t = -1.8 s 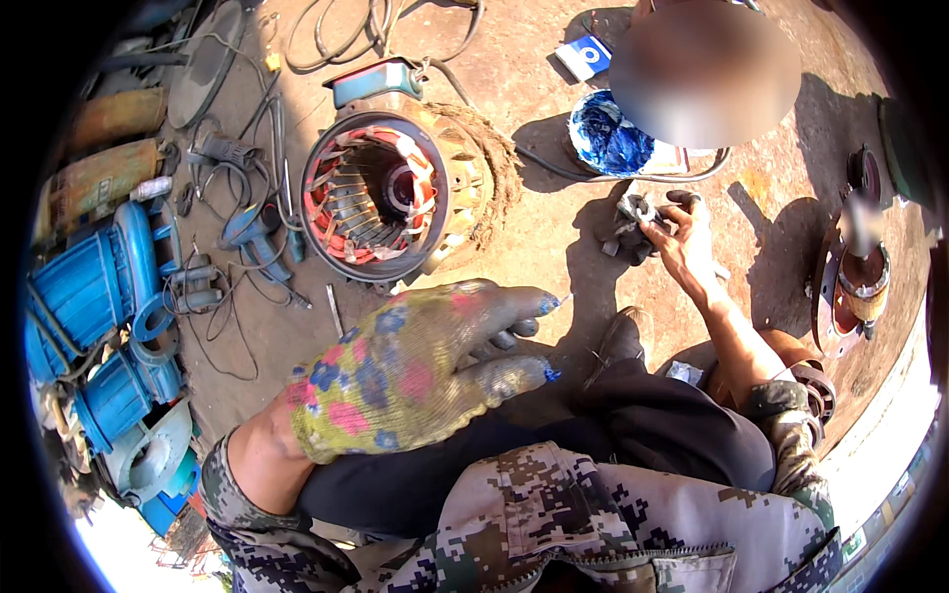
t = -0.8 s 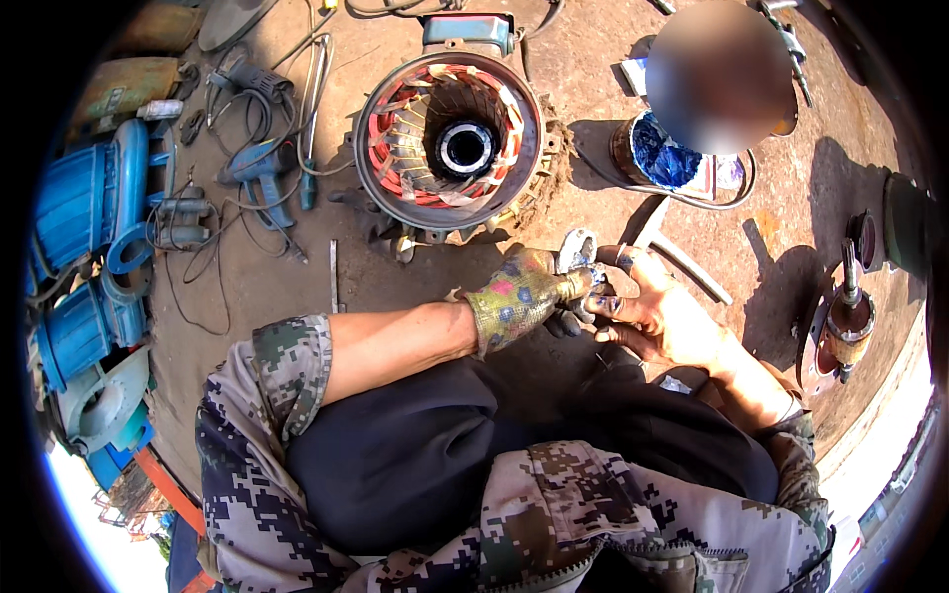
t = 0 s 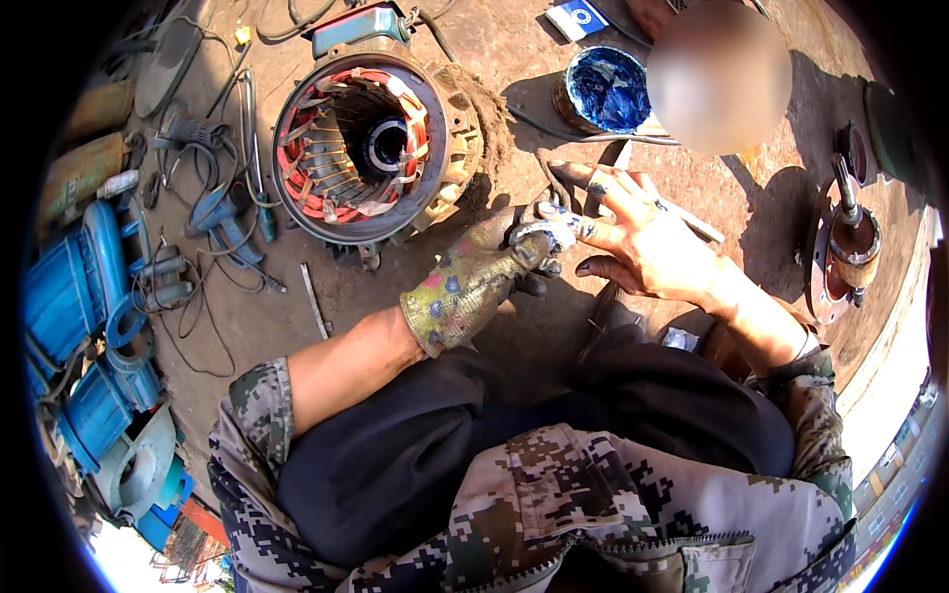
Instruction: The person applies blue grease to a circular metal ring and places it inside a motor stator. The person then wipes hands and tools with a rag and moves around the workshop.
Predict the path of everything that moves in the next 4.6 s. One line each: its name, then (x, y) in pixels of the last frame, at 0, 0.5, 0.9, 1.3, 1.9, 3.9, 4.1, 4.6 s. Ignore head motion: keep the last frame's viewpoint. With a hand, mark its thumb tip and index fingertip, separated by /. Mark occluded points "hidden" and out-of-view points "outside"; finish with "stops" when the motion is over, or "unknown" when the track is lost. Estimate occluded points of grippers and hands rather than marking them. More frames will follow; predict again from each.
grey rag with blue grease stains: (546, 233) (532, 240) (533, 245) (536, 223) (591, 225) (577, 210) (579, 195) (590, 175)
left hand: (551, 242)/(560, 230) (546, 253)/(534, 252) (527, 235)/(526, 234) (548, 244)/(537, 230) (555, 255)/(555, 224) (545, 195)/(552, 185) (568, 219)/(541, 184) (542, 192)/(556, 176)
right hand: (592, 267)/(556, 224) (581, 271)/(563, 249) (616, 284)/(587, 256) (626, 317)/(624, 306) (615, 356)/(602, 340) (609, 218)/(594, 168) (607, 202)/(596, 175) (658, 148)/(638, 150)

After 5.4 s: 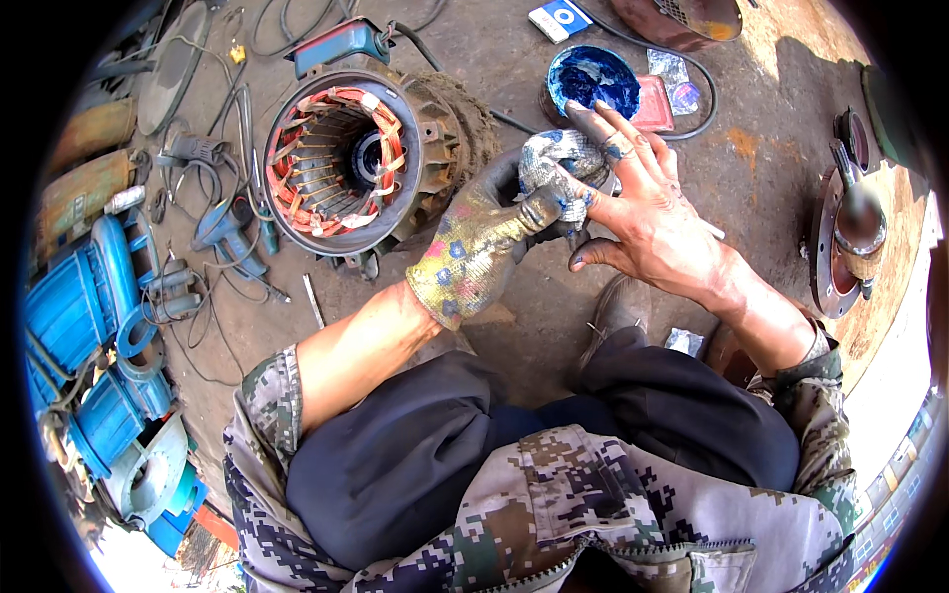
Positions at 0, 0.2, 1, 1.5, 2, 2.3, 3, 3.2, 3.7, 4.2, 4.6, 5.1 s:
grey rag with blue grease stains: (560, 170) (564, 215) (535, 182) (583, 244) (590, 216) (572, 202) (581, 223) (627, 220) (611, 229) stops
left hand: (562, 194)/(564, 157) (564, 227)/(555, 206) (524, 173)/(537, 170) (586, 255)/(586, 224) (588, 197)/(555, 175) (576, 182)/(575, 172) (585, 281)/(568, 245) (436, 260)/(451, 226) (367, 186)/(372, 181) (368, 188)/(369, 185) (369, 195)/(371, 186) (382, 176)/(388, 166)
right hand: (586, 252)/(547, 178) (607, 267)/(550, 232) (625, 282)/(601, 263) (625, 312)/(605, 316) (611, 318)/(593, 305) (609, 253)/(598, 179) (633, 235)/(613, 205) (661, 230)/(665, 208) (641, 256)/(653, 233) stops

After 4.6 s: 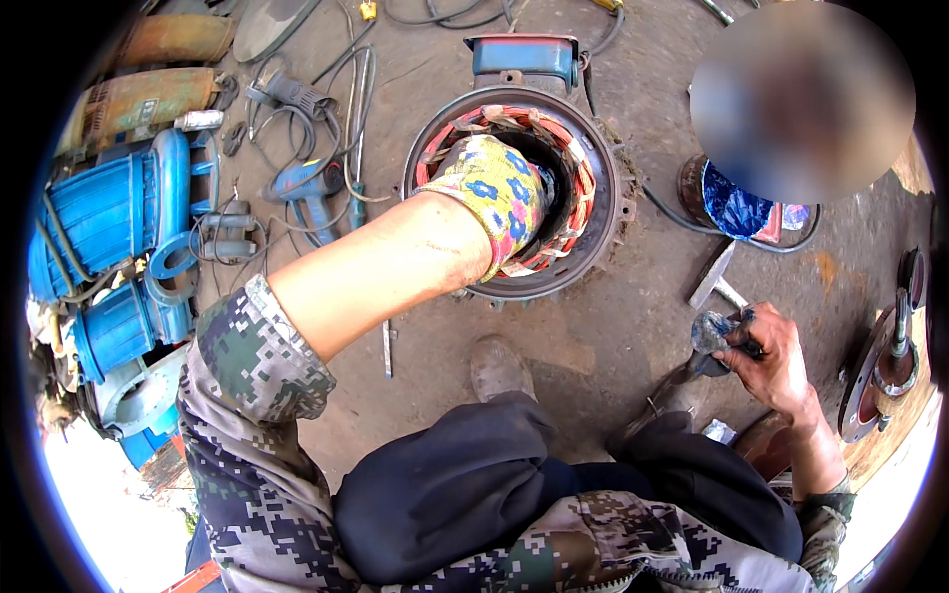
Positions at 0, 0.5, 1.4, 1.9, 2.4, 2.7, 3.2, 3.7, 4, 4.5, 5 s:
grey rag with blue grease stains: (715, 338) (715, 334) (707, 313) (703, 292) (701, 300) (658, 290) stops
left hand: (508, 222)/(510, 210) (529, 208)/(533, 197) (553, 400)/(575, 380) (548, 374)/(557, 358) (553, 373)/(560, 357) (563, 363)/(568, 346) (452, 443)/(463, 447) (371, 545)/(387, 546) (303, 527)/(328, 525) (289, 564)/(314, 557) (331, 565)/(355, 550)
right hand: (721, 361)/(738, 343) (722, 358)/(739, 340) (721, 317)/(714, 296) (705, 308)/(718, 292) (700, 321)/(710, 311) (697, 344)/(704, 311) (767, 540)/(769, 520) outside unknown

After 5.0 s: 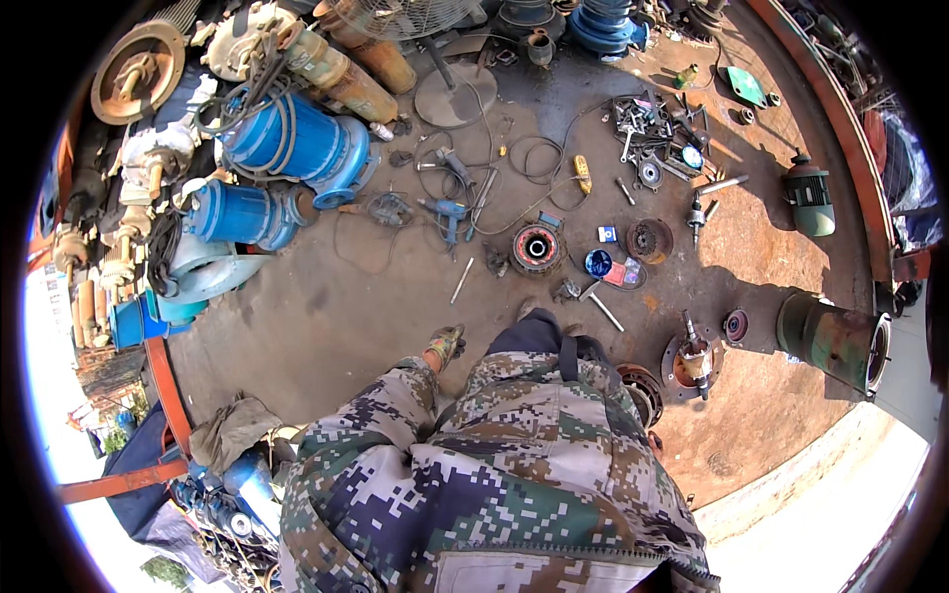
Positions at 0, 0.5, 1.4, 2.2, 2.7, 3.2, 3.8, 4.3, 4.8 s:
left hand: (460, 328)/(459, 335) (465, 331)/(465, 339) (456, 333)/(454, 340) (439, 349)/(440, 358) (414, 396)/(418, 404) (387, 365)/(389, 373) (339, 335)/(344, 340) (310, 324)/(309, 328) (367, 183)/(364, 178)
right hand: (647, 435)/(644, 431) (651, 424)/(648, 421) (645, 434)/(644, 431) (635, 401)/(631, 403) (644, 346)/(642, 347) (576, 406)/(575, 408) (523, 373)/(522, 373) (516, 294)/(518, 292) (447, 426)/(450, 428)

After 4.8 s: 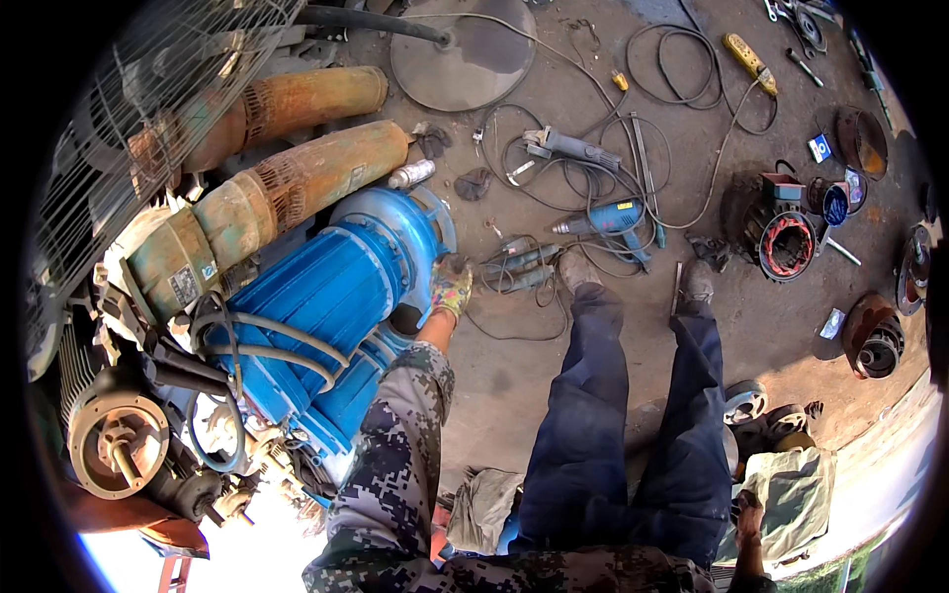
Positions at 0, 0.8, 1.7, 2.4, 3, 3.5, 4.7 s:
dark grey rag: (432, 141) (419, 148) (473, 311) (519, 389) (806, 503) (819, 543) (793, 415)
left hand: (469, 267)/(457, 259) (412, 156)/(400, 151) (482, 325)/(478, 318) (528, 378)/(510, 360) (796, 496)/(808, 481) (814, 549)/(818, 539) (797, 386)/(788, 382)
right hand: (741, 497)/(741, 490) (679, 428)/(675, 427) (745, 471)/(743, 468) (669, 547)/(677, 543) (784, 554)/(797, 544) (813, 544)/(810, 538) (837, 534)/(840, 535)

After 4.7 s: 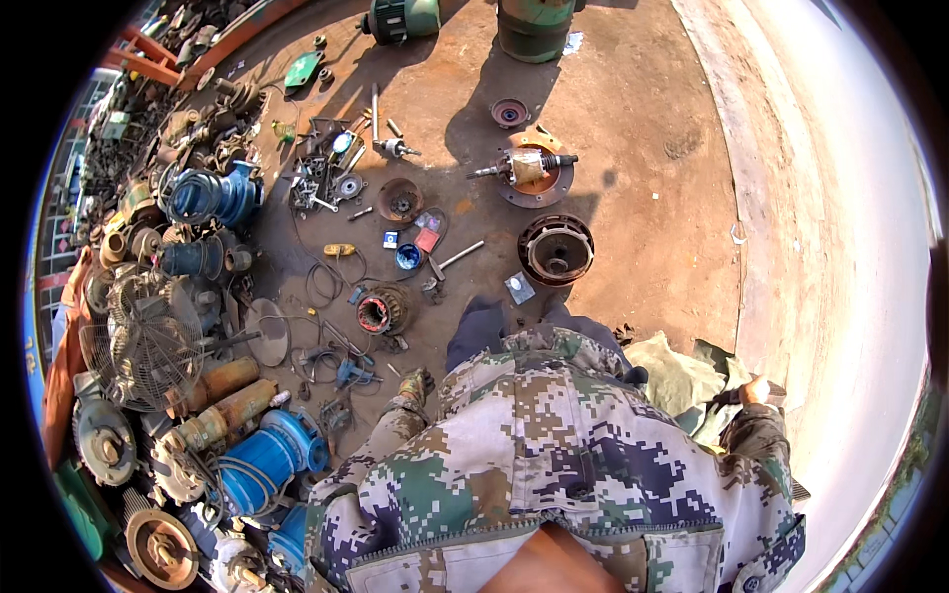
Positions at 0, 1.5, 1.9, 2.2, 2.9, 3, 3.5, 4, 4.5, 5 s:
dark grey rag: (424, 380) (555, 257) (524, 273) (525, 275) (483, 268) (488, 257) (403, 218) (325, 202) (285, 160) (305, 119)
left hand: (414, 365)/(418, 368) (538, 253)/(552, 244) (508, 254)/(536, 247) (498, 279)/(529, 268) (466, 272)/(476, 258) (474, 268)/(482, 252) (395, 226)/(403, 201) (311, 221)/(321, 198) (295, 166)/(295, 158) (303, 133)/(303, 125)
right hand: (752, 368)/(762, 362) (581, 251)/(583, 222) (554, 254)/(556, 233) (549, 245)/(550, 229) (492, 282)/(480, 259) (495, 272)/(489, 262) (403, 238)/(397, 201) (325, 217)/(330, 201) (284, 156)/(274, 156) (307, 118)/(304, 116)

